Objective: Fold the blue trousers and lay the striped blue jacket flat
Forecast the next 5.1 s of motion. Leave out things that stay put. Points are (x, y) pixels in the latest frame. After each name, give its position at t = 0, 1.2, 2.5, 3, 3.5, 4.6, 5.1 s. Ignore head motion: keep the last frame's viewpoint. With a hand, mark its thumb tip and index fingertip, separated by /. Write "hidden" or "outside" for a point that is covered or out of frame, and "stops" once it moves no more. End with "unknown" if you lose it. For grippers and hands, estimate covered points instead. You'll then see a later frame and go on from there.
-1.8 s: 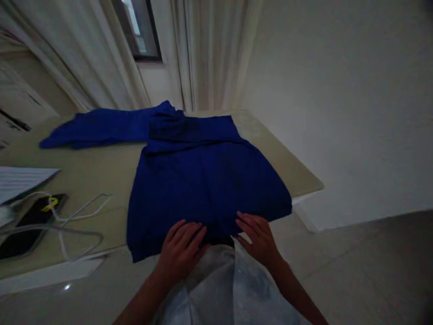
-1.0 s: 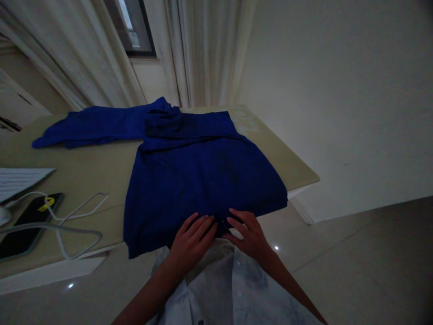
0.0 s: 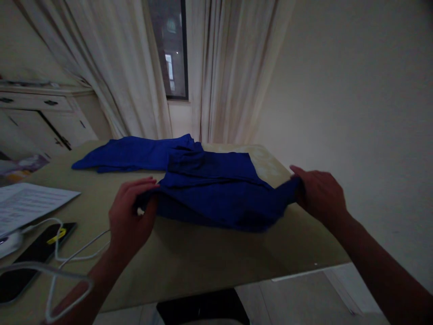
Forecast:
dark blue folded garment: (216, 191) (251, 190) (267, 161) stops
blue jacket with yellow-green stripes: (135, 152) (135, 152) (137, 151) (179, 201) (215, 173) (214, 212) (207, 225)
left hand: (155, 194)/(156, 185) (198, 202)/(196, 211) (168, 178)/(171, 178) unknown
right hand: (292, 183)/(288, 165) (239, 197)/(241, 181) (177, 154)/(189, 147) (272, 191)/(281, 166) (277, 183)/(287, 167) (281, 222)/(275, 200) (291, 269)/(273, 227)

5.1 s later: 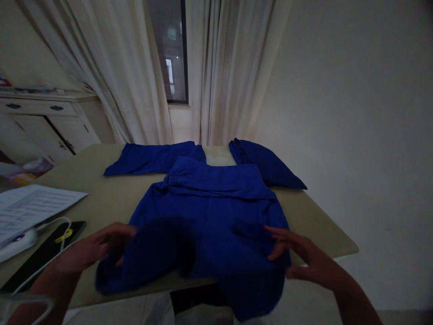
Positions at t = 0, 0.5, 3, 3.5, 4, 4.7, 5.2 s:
blue jacket with yellow-green stripes: (206, 221) (207, 221) (203, 202) (201, 203) (202, 203) (202, 203) (201, 198)
left hand: (124, 236)/(133, 227) (181, 176)/(176, 177) (199, 151)/(197, 154) (207, 167)/(203, 164) (204, 201)/(205, 190) (188, 278)/(200, 262) (202, 209)/(212, 211)
right hand: (282, 259)/(267, 223) (253, 186)/(260, 175) (222, 201)/(222, 195) (223, 199)/(223, 196) (221, 211)/(221, 195) (242, 234)/(241, 221) (214, 224)/(210, 214)

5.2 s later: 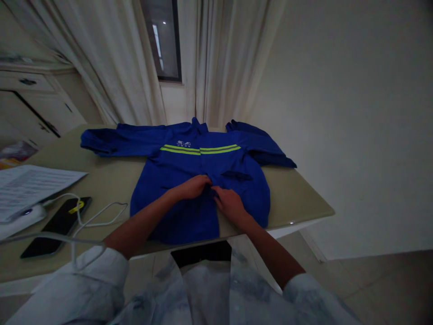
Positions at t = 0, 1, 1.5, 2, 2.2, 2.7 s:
left hand: (203, 185)/(213, 187) (207, 177)/(210, 180) (207, 178)/(210, 179) (210, 184)/(208, 186) stops
right hand: (216, 198)/(211, 189) (219, 181)/(208, 174) (211, 186)/(212, 184) (212, 182)/(213, 183) (212, 183)/(213, 182) (213, 186)/(212, 186)

